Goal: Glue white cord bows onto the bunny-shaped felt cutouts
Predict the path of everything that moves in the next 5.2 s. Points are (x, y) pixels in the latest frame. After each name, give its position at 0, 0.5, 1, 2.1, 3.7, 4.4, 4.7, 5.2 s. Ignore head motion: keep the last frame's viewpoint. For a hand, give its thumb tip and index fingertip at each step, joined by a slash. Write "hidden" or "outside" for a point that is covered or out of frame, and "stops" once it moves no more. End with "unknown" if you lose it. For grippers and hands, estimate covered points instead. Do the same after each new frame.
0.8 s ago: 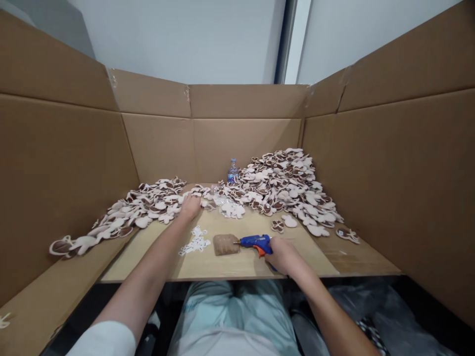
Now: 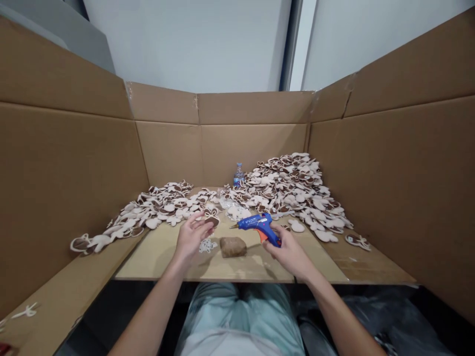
blue hot glue gun: (261, 224) (262, 224) (264, 226) (265, 225) hidden (246, 249) stops
brown felt bunny cutout with bow: (211, 219) (220, 227) (220, 228) (219, 228) (193, 218) (193, 219) (195, 217) (213, 227)
small white decoration: hidden hidden hidden hidden hidden hidden (218, 217) (231, 244)
left hand: (213, 222)/(207, 213) (221, 230)/(217, 231) (219, 233)/(215, 233) (219, 232)/(214, 231) (194, 219)/(188, 220) (193, 219)/(193, 214) (194, 221)/(196, 216) (216, 246)/(218, 233)
right hand: (264, 241)/(262, 231) (261, 241)/(264, 241) (264, 241)/(267, 241) (271, 239)/(274, 239) unknown

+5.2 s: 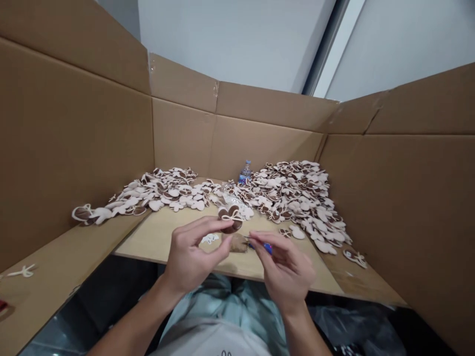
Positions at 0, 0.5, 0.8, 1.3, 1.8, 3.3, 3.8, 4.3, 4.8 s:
blue hot glue gun: (266, 247) (266, 247) (266, 247) (266, 247) (266, 247) (266, 247) (273, 247) (279, 238) (285, 229)
brown felt bunny cutout with bow: (230, 219) (235, 227) (236, 232) (237, 239) (239, 244) (247, 265) hidden hidden hidden
small white decoration: (247, 238) (247, 242) (247, 247) (248, 253) (251, 259) (248, 278) hidden hidden hidden
left hand: (231, 238)/(236, 225) (238, 246)/(240, 235) (238, 250)/(239, 243) (237, 256)/(238, 252) (240, 262)/(238, 259) (249, 281)/(252, 270) (206, 221)/(205, 226) (213, 203)/(211, 198) (214, 196)/(212, 195)
right hand: (255, 243)/(255, 240) (255, 250)/(261, 250) (257, 252)/(263, 255) (258, 260)/(267, 264) (258, 260)/(273, 260) (257, 258)/(259, 272) (273, 250)/(272, 239) unknown

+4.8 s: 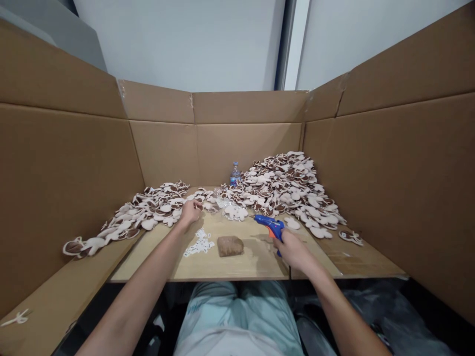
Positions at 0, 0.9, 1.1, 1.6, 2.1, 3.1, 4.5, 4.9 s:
blue hot glue gun: (272, 225) (258, 229) (254, 236) (263, 230) stops
brown felt bunny cutout with bow: (197, 205) (227, 247) (235, 253) (241, 256) (230, 246) (216, 239) stops
left hand: (206, 205)/(203, 205) (233, 251)/(228, 241) (242, 258)/(241, 248) (242, 253)/(234, 259) (240, 261)/(238, 245) (227, 250)/(226, 231) stops
right hand: (275, 238)/(271, 238) (248, 247)/(257, 244) (243, 259)/(250, 251) (247, 258)/(262, 250) (248, 252)/(258, 244) (262, 245)/(263, 242) (265, 245)/(267, 243) (267, 245)/(271, 247)

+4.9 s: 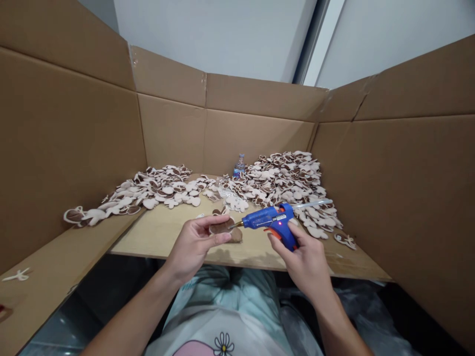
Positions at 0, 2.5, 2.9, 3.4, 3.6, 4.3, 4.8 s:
blue hot glue gun: (273, 220) (244, 235) stops
brown felt bunny cutout with bow: (222, 222) (200, 206) (206, 211) (213, 219) (213, 220) (214, 222) (216, 225)
left hand: (233, 235)/(230, 218) (208, 220)/(208, 205) (217, 232)/(218, 217) (222, 239)/(225, 225) (222, 240)/(226, 228) (223, 240)/(229, 230) (224, 244)/(230, 234)

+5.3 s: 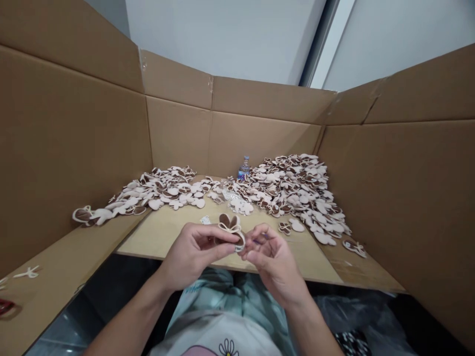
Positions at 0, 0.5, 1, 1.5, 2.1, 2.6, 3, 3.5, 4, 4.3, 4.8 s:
blue hot glue gun: (259, 240) (259, 240) (259, 240) (259, 240) (272, 242) (271, 240) (277, 231) (276, 216) (280, 212) (275, 216) (271, 218)
brown felt bunny cutout with bow: (232, 230) (239, 243) (246, 253) (252, 265) hidden hidden hidden hidden hidden hidden hidden
brown felt bunny cutout with bow: hidden hidden hidden hidden hidden hidden (217, 194) (210, 208) (207, 204) (201, 213) (215, 216)
small white decoration: (239, 248) (244, 256) (248, 264) (259, 273) hidden hidden hidden hidden hidden hidden hidden
left hand: (236, 248)/(241, 241) (251, 264)/(247, 258) (253, 259)/(261, 253) (238, 268)/(246, 268) (207, 203)/(201, 217) (225, 201)/(224, 196) (220, 200)/(218, 194) (216, 206)/(214, 205) (209, 212)/(210, 199) (205, 213)/(198, 207) (220, 216)/(217, 217)
right hand: (247, 253)/(255, 240) (255, 254)/(246, 241) (258, 243)/(248, 246) (252, 244)/(253, 261) (271, 233)/(278, 250) (277, 254)/(277, 253) (277, 243)/(277, 246) (276, 228)/(273, 223) (274, 224)/(279, 219) (270, 225)/(275, 221) (266, 228)/(270, 221)

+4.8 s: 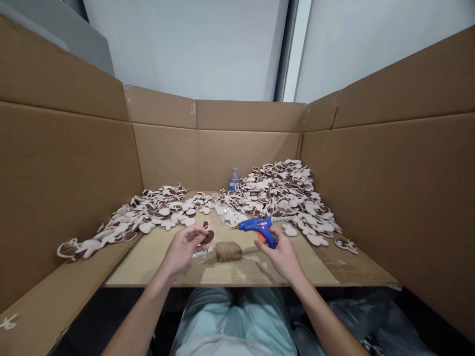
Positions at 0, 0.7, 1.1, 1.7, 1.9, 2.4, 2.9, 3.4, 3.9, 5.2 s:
blue hot glue gun: (260, 227) (255, 232) (251, 236) (249, 236) (249, 237) (250, 236) (253, 232) (255, 252) (241, 254) (241, 254)
brown felt bunny cutout with bow: (206, 233) (213, 235) (216, 236) (217, 236) (217, 236) (217, 236) (212, 233) (194, 225) (186, 225) (227, 243)
left hand: (209, 232)/(208, 233) (217, 246)/(218, 235) (220, 248)/(221, 237) (217, 244)/(220, 236) (218, 245)/(220, 236) (217, 244)/(219, 235) (214, 241)/(216, 233) (196, 230)/(198, 224) (189, 228)/(191, 222) (228, 256)/(233, 249)
right hand: (257, 239)/(262, 231) (256, 245)/(260, 238) (257, 248)/(259, 238) (261, 248)/(263, 245) (262, 249)/(263, 242) (262, 247)/(263, 237) (264, 242)/(264, 234) (261, 252)/(269, 255) (215, 252)/(208, 251) (247, 261)/(239, 261)

